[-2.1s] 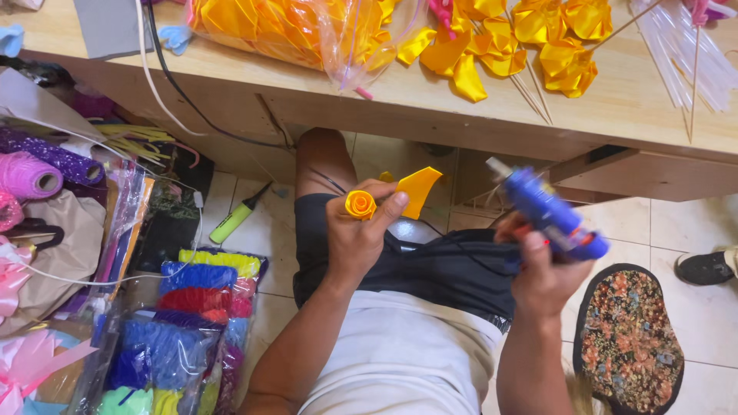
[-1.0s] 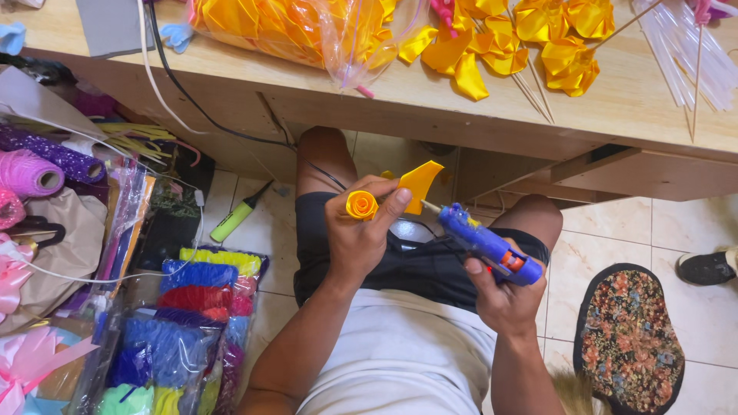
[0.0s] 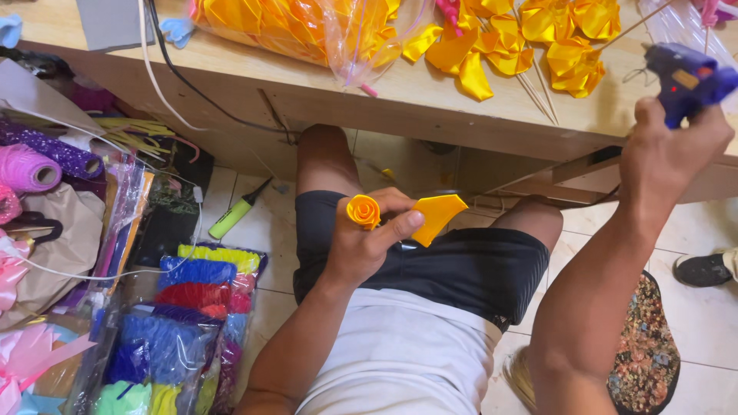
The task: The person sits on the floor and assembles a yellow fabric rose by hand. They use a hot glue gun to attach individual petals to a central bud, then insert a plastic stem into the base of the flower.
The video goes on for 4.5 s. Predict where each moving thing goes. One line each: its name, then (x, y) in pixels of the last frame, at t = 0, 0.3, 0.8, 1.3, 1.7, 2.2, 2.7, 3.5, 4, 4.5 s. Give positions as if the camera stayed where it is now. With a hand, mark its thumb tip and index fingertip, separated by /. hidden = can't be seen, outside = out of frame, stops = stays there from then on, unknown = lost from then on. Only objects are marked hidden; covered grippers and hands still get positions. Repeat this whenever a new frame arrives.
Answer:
blue hot glue gun: (687, 78) (665, 62) (648, 71) (642, 74) stops
yellow fabric rose on a stick: (363, 211) (365, 211) (390, 220) (392, 220) (432, 250) (695, 253) (474, 220) (435, 220) (437, 222) (442, 219)
yellow fabric petal: (436, 216) (437, 216) (451, 235) (451, 237) (461, 292) (444, 244) (424, 204) (428, 208) (432, 208) (444, 204)
left hand: (420, 215)/(422, 212) (421, 216)/(423, 214) (439, 234)/(440, 228) (440, 235)/(439, 230) (455, 280)/(430, 274) (434, 240)/(436, 238) (409, 209)/(405, 199) (422, 216)/(421, 217) (420, 228)/(424, 212) (446, 243)/(431, 207)
right hand: (651, 102)/(657, 100) (625, 82)/(639, 94) (582, 120)/(653, 99) (584, 123)/(658, 105) (441, 285)/(414, 237) outside/(737, 272) (465, 236)/(466, 223) (442, 227)/(447, 224) (441, 229)/(442, 224) (449, 230)/(449, 223)

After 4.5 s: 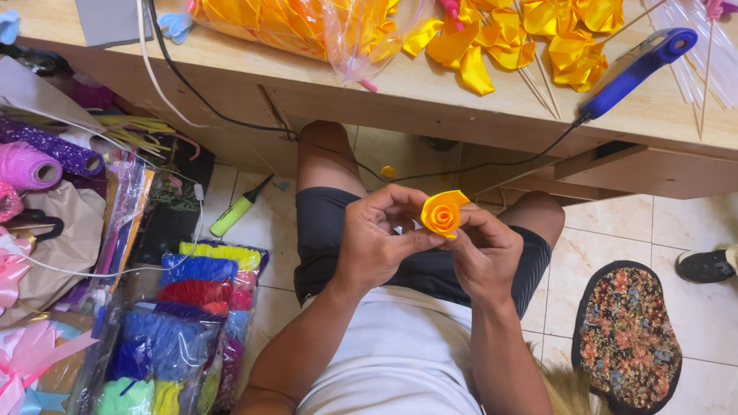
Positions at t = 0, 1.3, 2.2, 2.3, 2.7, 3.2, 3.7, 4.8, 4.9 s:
yellow fabric rose on a stick: (442, 216) (426, 212) (444, 222) (442, 223) (449, 229) (442, 236) (433, 229) (395, 199) (400, 204)
yellow fabric petal: (444, 201) (445, 222) hidden hidden hidden hidden hidden hidden hidden
yellow fabric petal: (475, 73) (475, 73) (475, 73) (475, 73) (475, 73) (475, 73) (475, 73) (508, 142) (492, 159)
left hand: (446, 239)/(431, 203) (429, 231)/(405, 219) (452, 244)/(439, 240) (450, 246)/(434, 242) (452, 242)/(441, 244) (442, 260)/(424, 238) (435, 266)/(413, 231) (426, 223)/(427, 203) (430, 220)/(431, 204)
right hand: (449, 227)/(449, 219) (464, 226)/(454, 216) (457, 234)/(454, 218) (456, 235)/(455, 219) (462, 238)/(462, 216) (430, 256)/(429, 243) (420, 249)/(417, 240) (519, 154)/(529, 148) (502, 170)/(512, 168)

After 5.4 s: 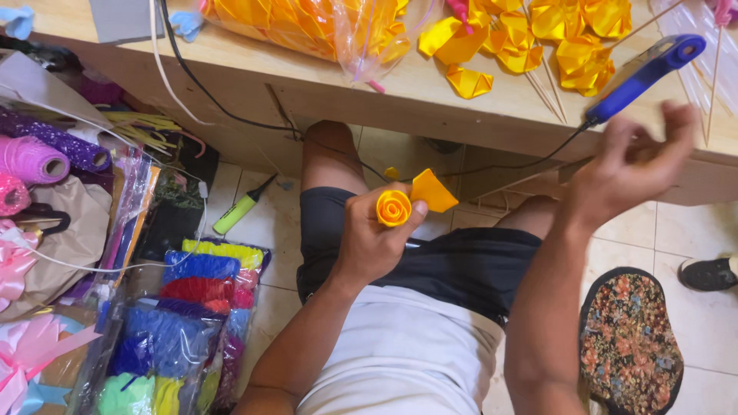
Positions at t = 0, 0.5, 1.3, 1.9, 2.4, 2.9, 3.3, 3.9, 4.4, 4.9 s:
blue hot glue gun: (652, 71) (686, 80) (508, 234) (500, 241) (495, 254) (672, 151) (681, 67) (669, 81) (659, 86) (659, 86)
yellow fabric rose on a stick: (393, 209) (386, 208) (380, 211) (377, 211) (367, 208) (360, 215) (366, 217) (370, 214) (386, 216) (427, 230)
yellow fabric petal: (432, 191) (430, 193) (426, 198) (424, 193) (419, 187) (422, 204) (428, 207) (429, 207) (441, 223) (454, 266)
left hand: (423, 207)/(415, 210) (420, 206)/(417, 206) (417, 212)/(417, 207) (417, 208)/(417, 202) (411, 202)/(409, 195) (410, 217)/(409, 210) (415, 220)/(415, 215) (417, 220)/(415, 215) (428, 235)/(424, 225) (445, 260)/(425, 258)
right hand: (633, 118)/(684, 106) (637, 108)/(648, 97) (483, 248)/(478, 245) (481, 256)/(473, 265) (472, 264)/(469, 272) (639, 152)/(669, 171) (647, 86)/(653, 95) (597, 108)/(670, 92) (601, 159)/(648, 133) (428, 251)/(418, 197)

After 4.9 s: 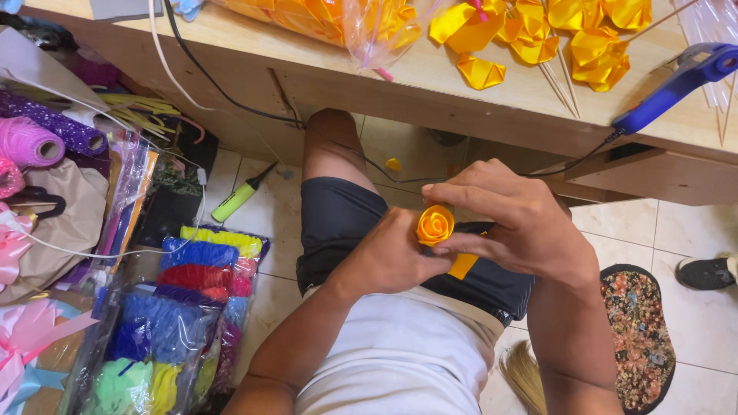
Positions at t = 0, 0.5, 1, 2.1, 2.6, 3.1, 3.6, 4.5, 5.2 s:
yellow fabric rose on a stick: (435, 225) (434, 225) (482, 185) (483, 228) (466, 232) (458, 232) (461, 229) (446, 212) (441, 228)
yellow fabric petal: (464, 264) (463, 235) (465, 233) (437, 220) (440, 227) (438, 236) (442, 239) (465, 221) hidden
left hand: (451, 255)/(430, 253) (442, 243)/(432, 240) (452, 240)/(449, 233) (430, 226)/(422, 227) (433, 234)/(424, 237) (438, 240)/(434, 239) (440, 253)/(440, 226) (446, 228)/(420, 207) (445, 249)/(418, 206)
right hand: (436, 247)/(428, 191) (428, 254)/(423, 197) (465, 259)/(467, 160) (463, 229)/(462, 235) (461, 232)/(450, 233) (454, 237)/(446, 240) (451, 236)/(441, 237) (442, 239)/(431, 232) (432, 251)/(424, 258)

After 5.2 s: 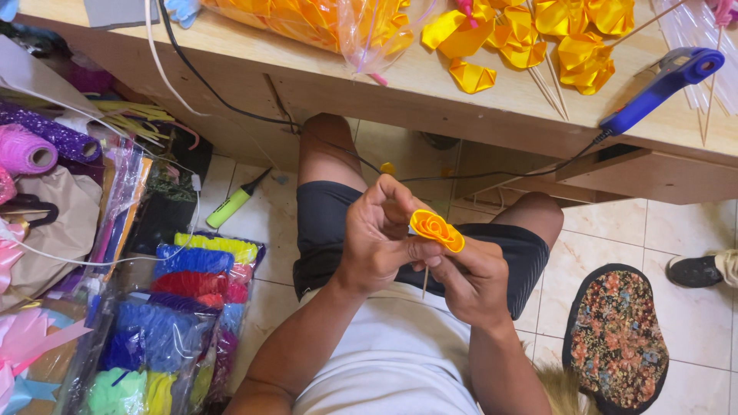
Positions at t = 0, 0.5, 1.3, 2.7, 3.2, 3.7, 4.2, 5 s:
blue hot glue gun: (666, 84) (666, 84) (666, 84) (666, 84) (672, 84) (694, 148) (492, 237) (478, 244)
yellow fabric rose on a stick: (435, 229) (438, 237) (426, 248) (406, 231) (368, 202) (356, 198) stops
yellow fabric petal: (472, 76) (472, 76) (472, 76) (464, 225) (425, 203) (413, 192) stops
left hand: (440, 250)/(412, 208) (444, 264)/(437, 213) (452, 321)/(464, 214) (454, 242)/(443, 205) (414, 202)/(405, 198) (403, 193)/(397, 189) stops
right hand: (427, 252)/(419, 259) (431, 260)/(422, 264) (420, 262)/(420, 263) (461, 219)/(472, 193) (643, 73)/(710, 71) (641, 150)/(666, 144) (466, 252)/(459, 244) (454, 253)/(453, 260)

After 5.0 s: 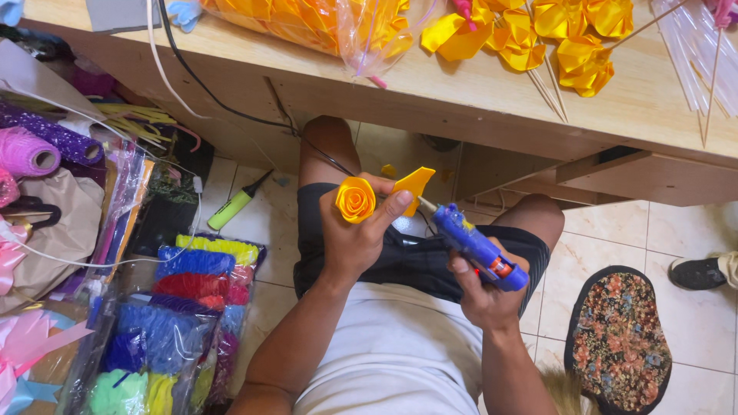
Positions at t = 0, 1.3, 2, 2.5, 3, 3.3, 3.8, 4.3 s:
blue hot glue gun: (477, 244) (681, 64) (657, 76) (649, 79) stops
yellow fabric rose on a stick: (355, 199) (362, 205) (373, 204) (418, 234) (476, 261) outside (488, 217) (469, 232)
yellow fabric petal: (413, 188) (427, 205) (438, 210) (451, 271) (472, 303) (449, 268) (434, 209) (464, 240)
left hand: (406, 196)/(395, 189) (416, 208)/(405, 208) (425, 210)/(415, 209) (449, 270)/(437, 259) (443, 288)/(437, 279) (422, 256)/(419, 250) (402, 202)/(403, 197) (436, 224)/(433, 220)
right hand: (453, 254)/(453, 261) (653, 78)/(653, 91) (599, 111)/(670, 93) (441, 262)/(436, 199) (457, 286)/(453, 257) (725, 280)/(730, 223) (490, 235)/(466, 235) (468, 238)/(465, 227)

